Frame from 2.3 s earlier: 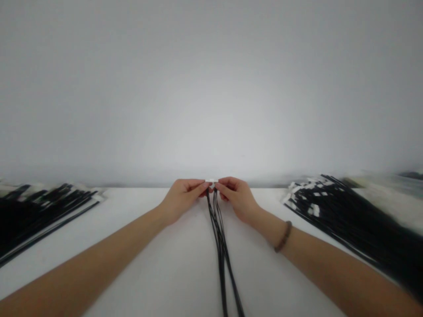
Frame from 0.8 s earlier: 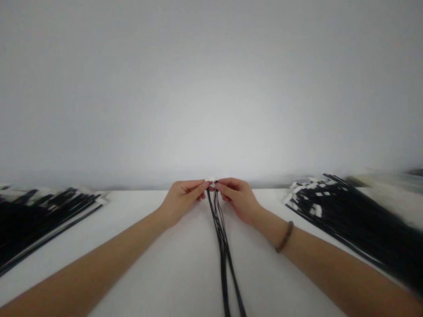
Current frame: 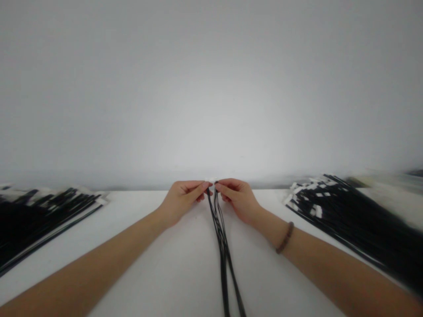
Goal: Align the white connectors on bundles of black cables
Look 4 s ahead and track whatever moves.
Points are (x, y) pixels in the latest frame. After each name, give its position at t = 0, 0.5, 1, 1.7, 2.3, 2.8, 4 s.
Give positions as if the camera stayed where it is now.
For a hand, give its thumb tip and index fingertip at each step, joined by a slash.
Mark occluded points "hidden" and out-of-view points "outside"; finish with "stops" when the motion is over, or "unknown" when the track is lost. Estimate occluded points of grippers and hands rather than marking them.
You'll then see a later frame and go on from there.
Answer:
black cable bundle with white connectors: (223, 247) (222, 248) (229, 255) (239, 254) stops
left hand: (208, 185)/(213, 188) (207, 185)/(214, 185) (212, 196)/(204, 192) (211, 192)/(212, 191) stops
right hand: (218, 186)/(216, 185) (216, 188)/(219, 189) (212, 193)/(208, 197) (217, 187)/(211, 183) stops

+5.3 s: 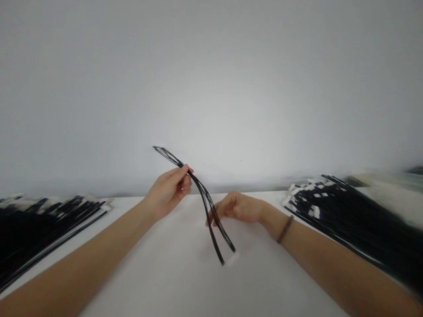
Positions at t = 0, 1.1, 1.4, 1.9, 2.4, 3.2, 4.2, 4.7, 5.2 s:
black cable bundle with white connectors: (199, 185) (216, 252) (217, 252) (215, 251) (216, 251) (216, 251) (214, 258) (216, 260) (237, 245)
left hand: (189, 168)/(192, 173) (212, 193)/(212, 187) (212, 195)/(216, 189) (211, 194)/(215, 189) (211, 195)/(216, 191) (212, 195)/(214, 192) (209, 193)/(212, 193) (208, 194)/(208, 192) (204, 189)/(207, 189)
right hand: (230, 213)/(217, 220) (213, 201)/(208, 199) (212, 202)/(208, 199) (212, 201)/(207, 200) (213, 202)/(208, 201) (211, 202)/(213, 200) (203, 216)/(212, 209) (208, 210)/(207, 205) (210, 203)/(213, 207)

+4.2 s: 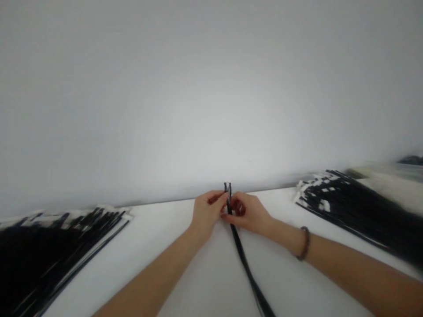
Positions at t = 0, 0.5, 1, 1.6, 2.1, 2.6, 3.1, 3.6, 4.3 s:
black cable bundle with white connectors: (242, 255) (245, 258) (263, 242) (263, 249) (264, 250) (266, 252) stops
right hand: (225, 217)/(231, 210) (231, 212)/(227, 207) (231, 205)/(233, 209) (231, 209)/(234, 216) (232, 211)/(237, 215) stops

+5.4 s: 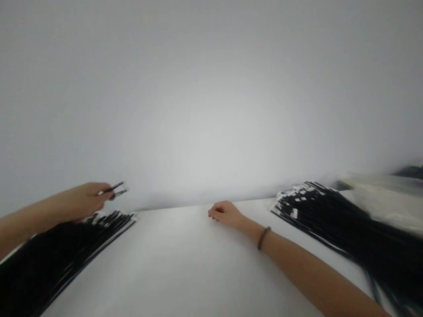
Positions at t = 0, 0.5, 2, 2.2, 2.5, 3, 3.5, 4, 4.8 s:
black cable bundle with white connectors: hidden hidden (194, 252) (184, 257) (195, 252) (199, 255) (203, 258) (209, 261) (220, 273)
right hand: (209, 212)/(209, 218) (285, 205)/(284, 197) (227, 172)/(226, 181) unknown

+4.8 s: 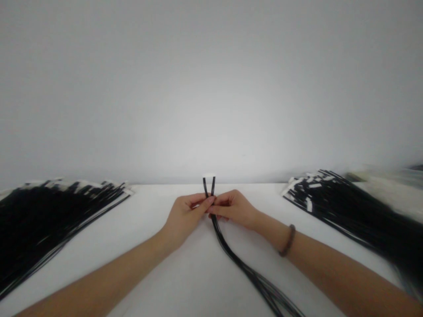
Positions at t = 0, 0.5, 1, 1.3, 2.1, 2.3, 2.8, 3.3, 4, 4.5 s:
black cable bundle with white connectors: (234, 257) (233, 256) (232, 255) (232, 256) (233, 258) (233, 257) (247, 261) (245, 260) (251, 258) (255, 265)
left hand: (214, 199)/(221, 198) (215, 200)/(221, 197) (214, 200)/(221, 197) (215, 199)/(221, 197) (212, 200)/(221, 200) (210, 199)/(220, 197) (209, 195)/(214, 192) (207, 195)/(201, 202) (208, 196)/(210, 203) (212, 201)/(209, 209)
right hand: (208, 210)/(212, 215) (210, 211)/(214, 216) (211, 210)/(211, 216) (212, 209)/(211, 216) (209, 211)/(214, 211) (209, 211)/(213, 211) (215, 205)/(209, 200) (204, 214)/(211, 220) (211, 211)/(210, 212) (206, 213)/(206, 211)

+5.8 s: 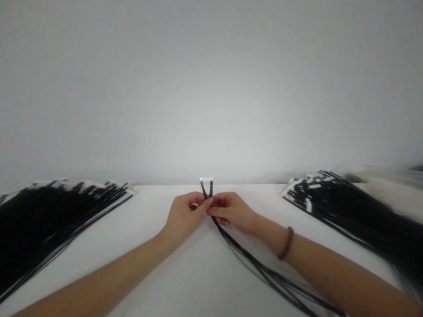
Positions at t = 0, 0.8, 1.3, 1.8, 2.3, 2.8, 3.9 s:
black cable bundle with white connectors: (252, 262) (253, 263) (253, 263) (253, 262) (253, 262) (244, 250) (192, 292)
left hand: (212, 200)/(213, 206) (210, 201)/(209, 210) (210, 201)/(211, 208) (211, 200)/(214, 205) (212, 201)/(217, 200) (198, 189)/(199, 187) (206, 196)/(206, 189)
right hand: (207, 212)/(207, 210) (207, 212)/(206, 210) (207, 212)/(206, 210) (207, 212)/(207, 209) (207, 212)/(207, 210) (210, 206)/(211, 188) (186, 285)/(199, 295)

